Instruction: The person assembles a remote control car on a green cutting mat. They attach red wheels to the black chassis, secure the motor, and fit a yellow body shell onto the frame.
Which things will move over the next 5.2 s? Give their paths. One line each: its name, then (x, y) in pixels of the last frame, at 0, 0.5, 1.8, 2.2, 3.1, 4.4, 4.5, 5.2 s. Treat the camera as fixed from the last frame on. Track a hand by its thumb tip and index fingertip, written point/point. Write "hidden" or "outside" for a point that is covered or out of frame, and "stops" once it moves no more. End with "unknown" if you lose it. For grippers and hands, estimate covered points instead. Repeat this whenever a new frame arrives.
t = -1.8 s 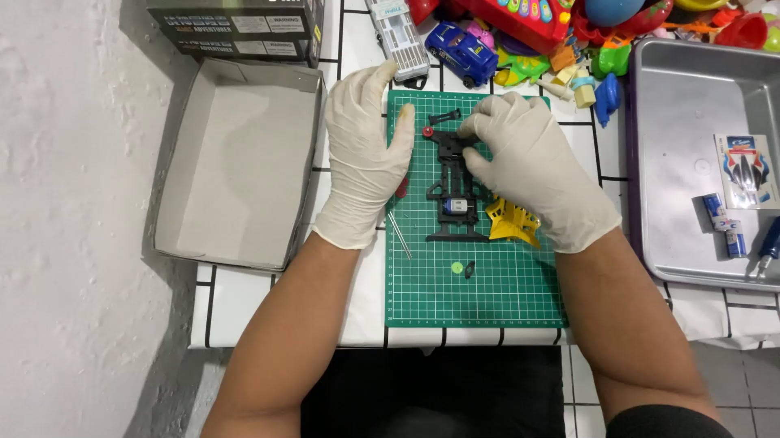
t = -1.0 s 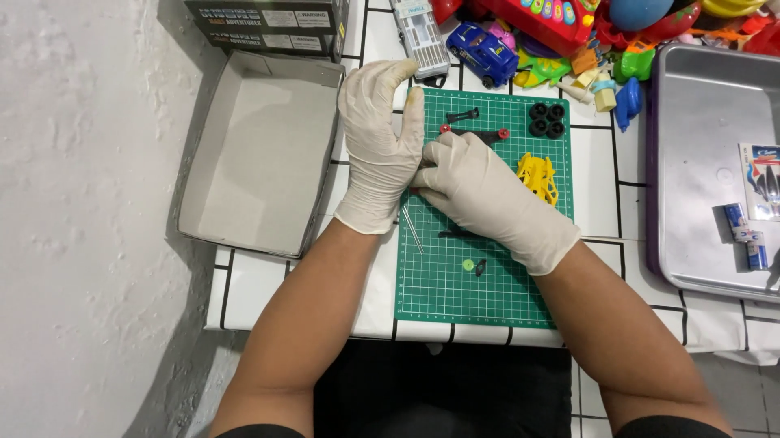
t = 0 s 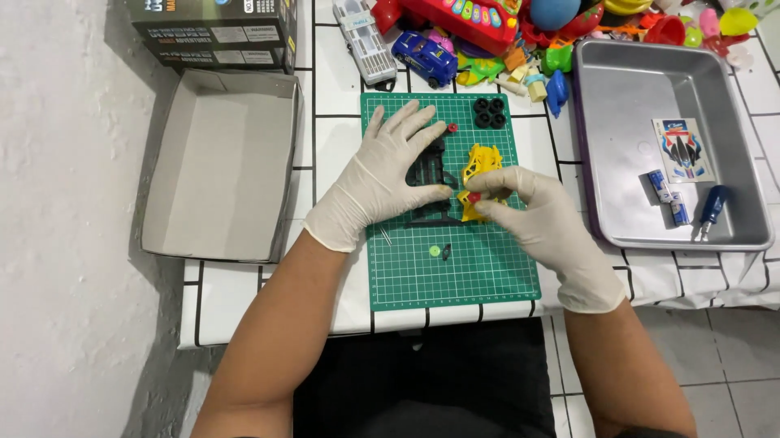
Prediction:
small red roller wheel: (473, 197) (476, 233) (464, 222) stops
black car chassis: (431, 173) (431, 180) (434, 177) (432, 176) (427, 154) (441, 179) (441, 180) (434, 182)
left hand: (456, 198)/(446, 123) (452, 225)/(448, 143) (448, 223)/(448, 144) (448, 224)/(447, 146) (368, 107)/(352, 64) (450, 196)/(460, 153) (449, 204)/(457, 163) (446, 220)/(441, 167)
right hand: (472, 206)/(466, 186) (474, 243)/(474, 223) (461, 231)/(463, 217) (464, 238)/(480, 226) (391, 218)/(392, 219) (477, 201)/(480, 194) (478, 202)/(481, 195) (467, 220)/(467, 218)

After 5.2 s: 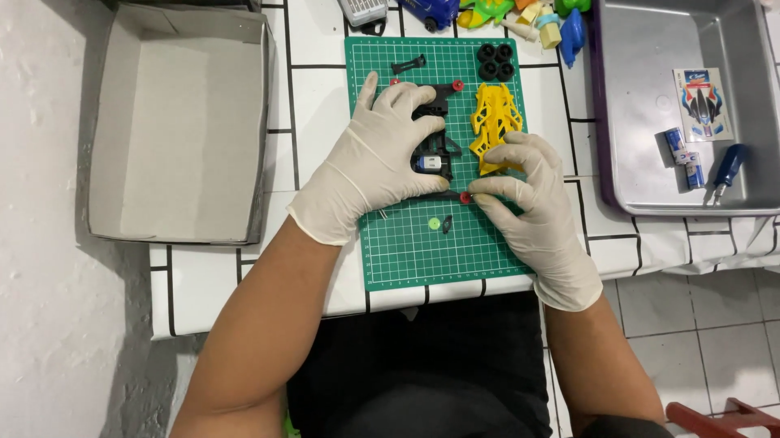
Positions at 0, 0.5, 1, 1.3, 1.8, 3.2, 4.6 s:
left hand: (448, 190)/(443, 129) (452, 190)/(440, 128) (451, 191)/(440, 127) (450, 192)/(439, 128) (451, 193)/(439, 127) (449, 191)/(441, 128) (405, 75)/(386, 16)
right hand: (474, 190)/(475, 188) (470, 189)/(471, 189) (467, 190)/(468, 188) (466, 190)/(467, 189) (462, 193)/(471, 191) (471, 195)/(470, 189) (500, 175)/(501, 152)

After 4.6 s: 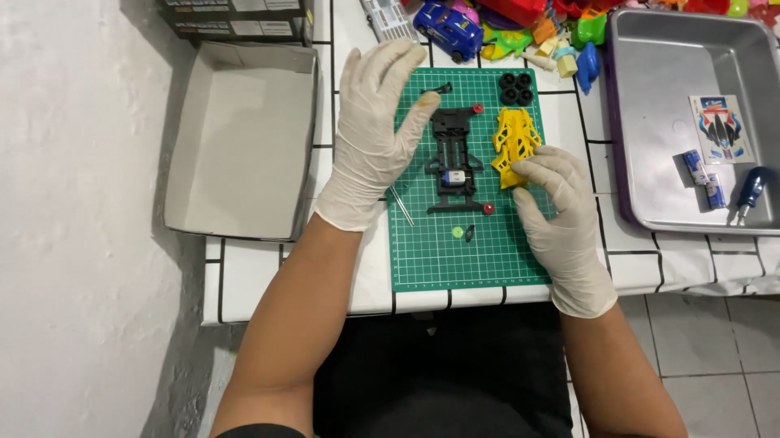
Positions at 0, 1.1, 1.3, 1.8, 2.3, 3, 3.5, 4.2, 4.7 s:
small red roller wheel: hidden (446, 168) (465, 185) (460, 203) (424, 214) stops
black car chassis: (453, 161) (453, 161) (448, 161) (450, 155) (443, 153) (441, 150) (441, 151) (447, 157) (437, 120)
left hand: (435, 96)/(420, 49) (411, 84)/(412, 59) (447, 120)/(443, 95) (463, 172)/(461, 119) (465, 175)/(458, 116) (464, 174)/(459, 120) (465, 174)/(460, 118) (458, 134)/(449, 90) (393, 75)/(378, 36)
right hand: (518, 187)/(519, 165) (447, 173)/(438, 158) (465, 191)/(458, 172) (461, 210)/(457, 193) (425, 215)/(418, 205) (426, 215)/(420, 203) (424, 219)/(425, 203) (438, 207)/(441, 189) (399, 191)/(400, 189)

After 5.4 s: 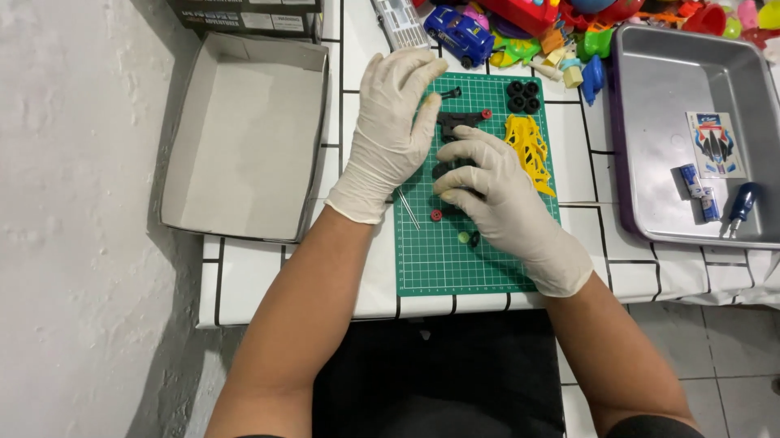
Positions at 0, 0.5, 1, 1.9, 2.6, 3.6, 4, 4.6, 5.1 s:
black car chassis: (457, 125) (457, 148) stops
left hand: (435, 96)/(445, 65) (478, 162)/(478, 119) (473, 169)/(473, 136) (470, 158)/(472, 136) (467, 165)/(471, 136) stops
right hand: (437, 191)/(437, 192) (434, 200)/(441, 203) (428, 203)/(429, 204) (434, 208)/(432, 206) (434, 205)/(433, 206) (429, 210)/(437, 209) stops

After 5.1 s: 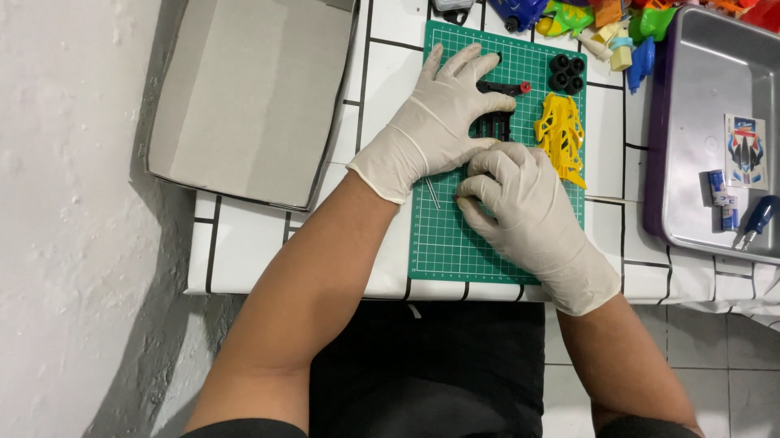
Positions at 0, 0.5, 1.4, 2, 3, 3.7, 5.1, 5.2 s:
black car chassis: (491, 127) (494, 122) (504, 144) stops
thin metal axle: (433, 193) (433, 193) (433, 193) (433, 193) (437, 188) hidden (671, 37) (671, 35)
black tire wheel: (559, 63) (559, 63) (559, 63) (559, 63) (559, 63) (559, 63) (588, 39) (600, 28)
left hand: (500, 145)/(512, 109) (505, 132)/(519, 102) (495, 57)/(483, 58) (435, 173)/(441, 160) (432, 179)/(415, 170) (433, 143)/(434, 131) (582, 51)/(603, 28) (589, 44)/(617, 11)
right hand: (459, 194)/(464, 190) (467, 194)/(466, 179) (673, 53)/(773, 23) (623, 75)/(699, 30) (626, 80)/(678, 33) (626, 80)/(654, 45) (665, 57)/(664, 47) (664, 56)/(668, 44)

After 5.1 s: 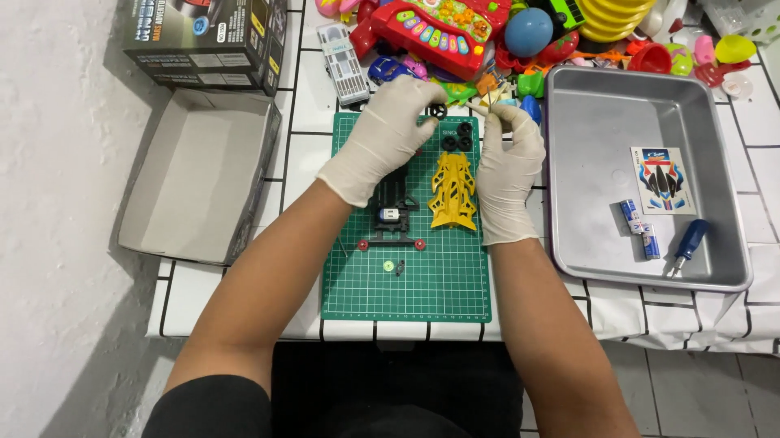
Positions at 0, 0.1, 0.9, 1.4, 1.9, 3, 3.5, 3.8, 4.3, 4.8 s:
thin metal axle: (490, 101) (487, 100) (381, 147) (383, 154) (387, 156) (395, 164) (387, 162) (382, 160) hidden hidden
black tire wheel: (435, 111) (410, 107) (357, 142) (360, 147) (366, 149) hidden (353, 138) (359, 145) (400, 143) (436, 124)
left hand: (434, 120)/(445, 101) (408, 118)/(419, 94) (367, 150)/(367, 125) (370, 152)/(375, 127) (373, 158)/(379, 127) (388, 172)/(395, 138) (366, 144)/(358, 118) (375, 153)/(373, 120) (386, 154)/(381, 128) (383, 185)/(364, 187)
right hand: (497, 115)/(494, 108) (493, 115)/(493, 106) (398, 149)/(391, 144) (398, 155)/(393, 150) (404, 155)/(396, 153) (412, 167)/(403, 171) (405, 139)/(406, 110) (391, 158)/(377, 141) (402, 147)/(400, 130) (431, 127)/(430, 104)

